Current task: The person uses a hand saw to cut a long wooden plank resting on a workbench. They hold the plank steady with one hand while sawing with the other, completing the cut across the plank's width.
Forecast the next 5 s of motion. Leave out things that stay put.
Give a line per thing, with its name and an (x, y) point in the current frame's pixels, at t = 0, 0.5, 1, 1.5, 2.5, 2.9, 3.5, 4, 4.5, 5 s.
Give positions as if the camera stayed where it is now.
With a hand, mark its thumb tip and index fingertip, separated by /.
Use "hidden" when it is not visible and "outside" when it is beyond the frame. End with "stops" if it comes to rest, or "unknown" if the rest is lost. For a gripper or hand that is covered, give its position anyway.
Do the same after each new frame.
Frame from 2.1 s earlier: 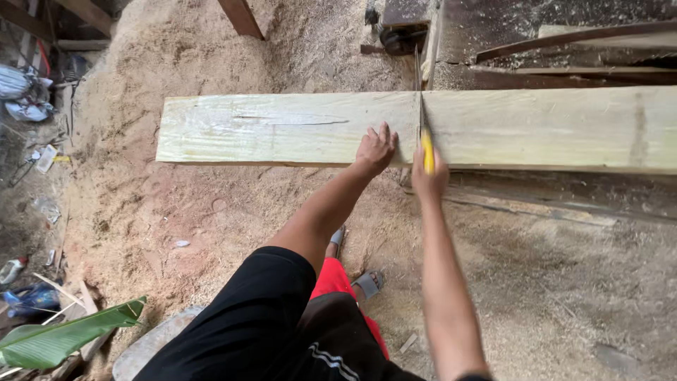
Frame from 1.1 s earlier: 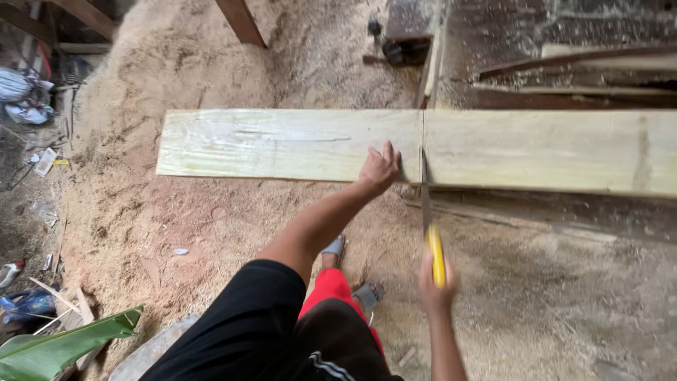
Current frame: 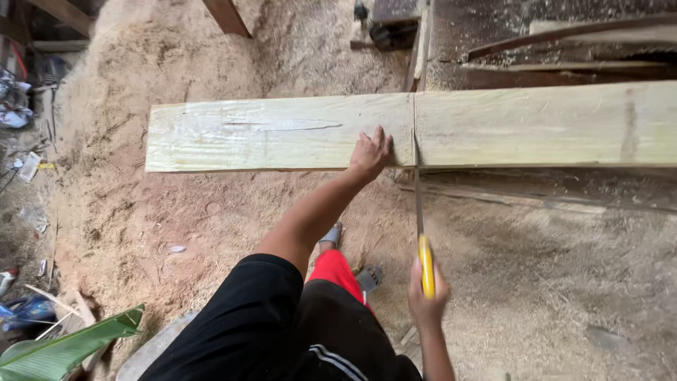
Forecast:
hand saw with yellow handle: (423, 241) (421, 135) (421, 121) (426, 241) (423, 181) (424, 159) (430, 190) (430, 292) (425, 235) (424, 127)
left hand: (375, 153)/(393, 128) (377, 154)/(391, 128) (380, 151)/(393, 127) (377, 152)/(393, 128) (375, 172)/(391, 136) (373, 161)/(392, 133) (380, 162)/(393, 131) (381, 161)/(395, 130) (381, 170)/(393, 133) (379, 160)/(394, 131)
right hand: (419, 254)/(423, 243) (413, 148)/(413, 158) (415, 135)/(415, 138) (418, 246)/(422, 235) (414, 193)/(414, 193) (415, 171)/(415, 176) (420, 199)/(423, 195) (422, 294)/(433, 277) (415, 248)/(425, 233) (414, 131)/(420, 134)

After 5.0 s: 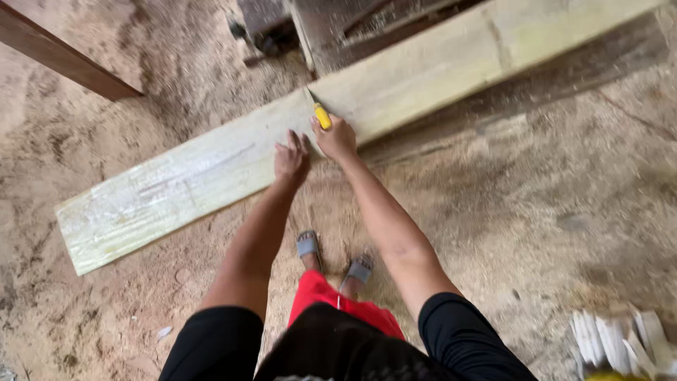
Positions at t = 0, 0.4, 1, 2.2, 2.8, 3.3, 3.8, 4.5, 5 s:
hand saw with yellow handle: (319, 111) (362, 189) (381, 229) (380, 235) (372, 217) (325, 119) (325, 117) (317, 108) (361, 193)
left hand: (301, 157)/(302, 126) (296, 155)/(301, 128) (293, 156)/(303, 129) (301, 160)/(303, 127) (307, 164)/(306, 130) (310, 168)/(304, 131) (306, 160)/(306, 130) stops
right hand: (311, 119)/(320, 119) (353, 198)/(355, 184) (372, 233)/(376, 215) (374, 243)/(378, 223) (365, 225)/(366, 213) (320, 131)/(324, 133) (322, 129)/(327, 119) (312, 121)/(319, 128) (355, 198)/(358, 185)

